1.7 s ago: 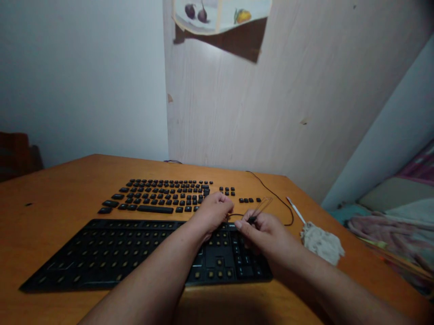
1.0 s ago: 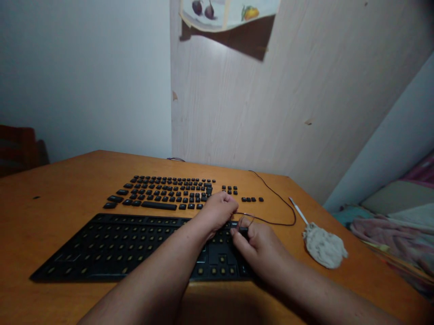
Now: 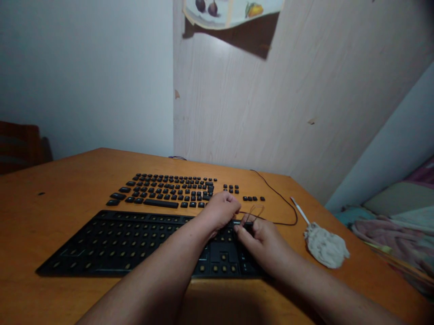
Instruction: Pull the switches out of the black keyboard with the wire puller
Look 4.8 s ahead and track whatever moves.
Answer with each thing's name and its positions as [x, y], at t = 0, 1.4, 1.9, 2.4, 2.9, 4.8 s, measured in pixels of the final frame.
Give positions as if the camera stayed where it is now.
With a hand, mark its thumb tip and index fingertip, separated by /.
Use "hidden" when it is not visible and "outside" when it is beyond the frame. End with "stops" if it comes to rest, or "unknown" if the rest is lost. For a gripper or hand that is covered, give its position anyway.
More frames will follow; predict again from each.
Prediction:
wire keycap puller: hidden [252, 234] [264, 206] [259, 206] [263, 205] hidden
small black keycap: hidden [240, 236] [251, 206] [247, 205] stops

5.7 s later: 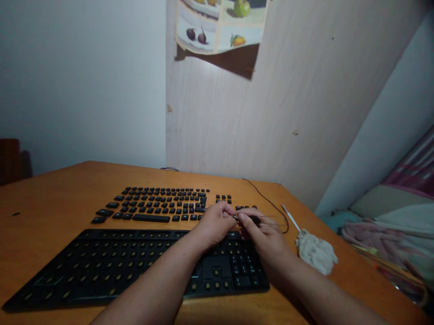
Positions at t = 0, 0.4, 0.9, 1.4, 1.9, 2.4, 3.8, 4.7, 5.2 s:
wire keycap puller: [255, 219] [260, 216] [254, 224] [262, 209] [254, 216] [257, 213] [256, 232] [257, 228] hidden
small black keycap: [236, 217] [236, 217] [238, 216] [252, 206] [246, 214] stops
left hand: [238, 221]/[235, 218] [234, 221]/[234, 215] [236, 220]/[235, 214] [231, 216]/[230, 213] [230, 216]/[231, 215] [231, 216]/[231, 215] [233, 219]/[233, 218] [235, 230]/[236, 228] [236, 230]/[236, 229]
right hand: [243, 217]/[237, 218] [249, 213]/[242, 208] [242, 223]/[239, 217] [254, 210]/[252, 206] [249, 216]/[246, 214] [250, 213]/[247, 210] [242, 243]/[247, 248] [246, 240]/[249, 236] unknown

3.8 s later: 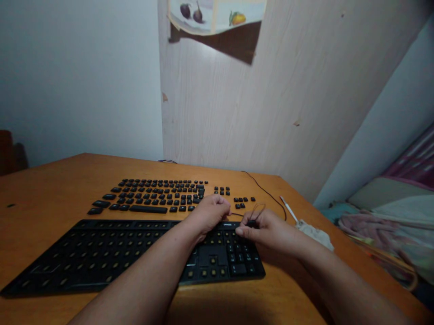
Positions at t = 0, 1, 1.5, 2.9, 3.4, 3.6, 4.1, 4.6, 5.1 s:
wire keycap puller: [252, 222] [254, 219] hidden [250, 218] [262, 204] [260, 205] [256, 206] [256, 206] [267, 202]
small black keycap: hidden [242, 225] hidden [236, 212] [251, 201] [251, 202] [248, 205] stops
left hand: [230, 210]/[230, 209] [232, 220]/[233, 218] [233, 220]/[233, 219] [237, 217]/[234, 202] [233, 209]/[231, 202] [233, 209]/[231, 204] [232, 211]/[231, 206] stops
right hand: [238, 233]/[243, 237] [243, 230]/[245, 226] unknown

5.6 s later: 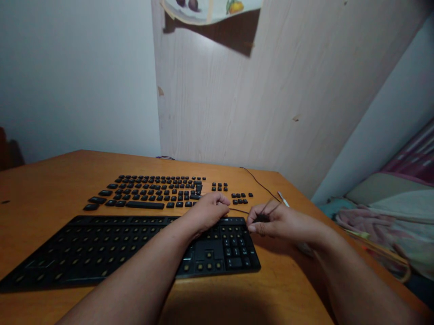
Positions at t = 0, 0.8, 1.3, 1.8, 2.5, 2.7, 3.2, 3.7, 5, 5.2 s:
wire keycap puller: [262, 217] [248, 221] [252, 223] [256, 219] [269, 224] [279, 221] [265, 214] [263, 207] [265, 200] [263, 201]
long black keycap: hidden [242, 231] [240, 232] [242, 232] [247, 235] [249, 234] [235, 218] [233, 214] [254, 200] [252, 200]
left hand: [229, 210]/[230, 207] [230, 212]/[231, 208] [229, 213]/[231, 211] [230, 213]/[232, 212] [232, 217]/[234, 215] [231, 219]/[234, 216] [240, 213]/[244, 214] [238, 221]/[242, 209] [227, 206]/[227, 201] [225, 206]/[225, 203]
right hand: [251, 230]/[250, 231] [245, 237]/[251, 243] [244, 237]/[251, 244] [245, 232]/[249, 238] [254, 222]/[260, 233] [261, 219]/[267, 230] [250, 208]/[252, 218] [250, 201]/[248, 203] [257, 201]/[262, 206] [256, 203]/[261, 208]

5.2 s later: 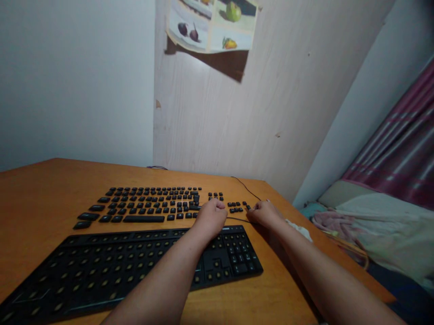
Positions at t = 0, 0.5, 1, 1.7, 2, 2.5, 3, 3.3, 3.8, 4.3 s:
wire keycap puller: [256, 209] [255, 208] [256, 223] [263, 243] [264, 245] [276, 226] [258, 239] [254, 234] [245, 234] [247, 238]
left hand: [225, 215]/[225, 212] [223, 215]/[225, 213] [222, 221]/[222, 222] [225, 222]/[221, 225] [223, 224]/[221, 224] [222, 224]/[220, 224] [222, 224]/[223, 226] stops
right hand: [250, 211]/[255, 215] [251, 211]/[255, 216] [252, 225]/[250, 226] [262, 247]/[259, 252] [263, 253]/[261, 258] [264, 226]/[261, 229] [248, 243]/[248, 242] [238, 232]/[243, 243] [230, 237]/[237, 245] [232, 237]/[237, 246]

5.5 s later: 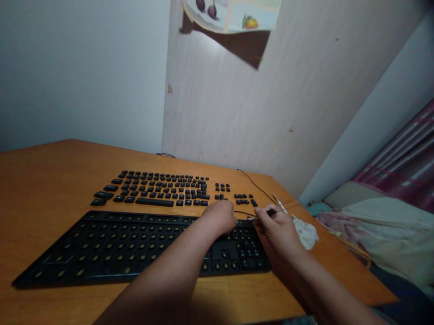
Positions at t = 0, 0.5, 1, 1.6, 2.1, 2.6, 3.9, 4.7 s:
wire keycap puller: [270, 212] [261, 207] [263, 207] [253, 212] [256, 206] [250, 209] stops
small black keycap: [251, 218] [244, 207] [242, 201] [240, 208] [247, 204] [242, 208] stops
left hand: [232, 219]/[232, 221] [242, 214]/[241, 213] [238, 211]/[237, 206] [239, 211]/[238, 207] [232, 205]/[230, 200] [230, 209]/[230, 207] stops
right hand: [256, 207]/[263, 219] [248, 202]/[249, 211] [253, 204]/[247, 198] [245, 214]/[240, 207] [249, 207]/[247, 205] [244, 210]/[241, 207] [245, 210]/[243, 209] [246, 208]/[246, 210]

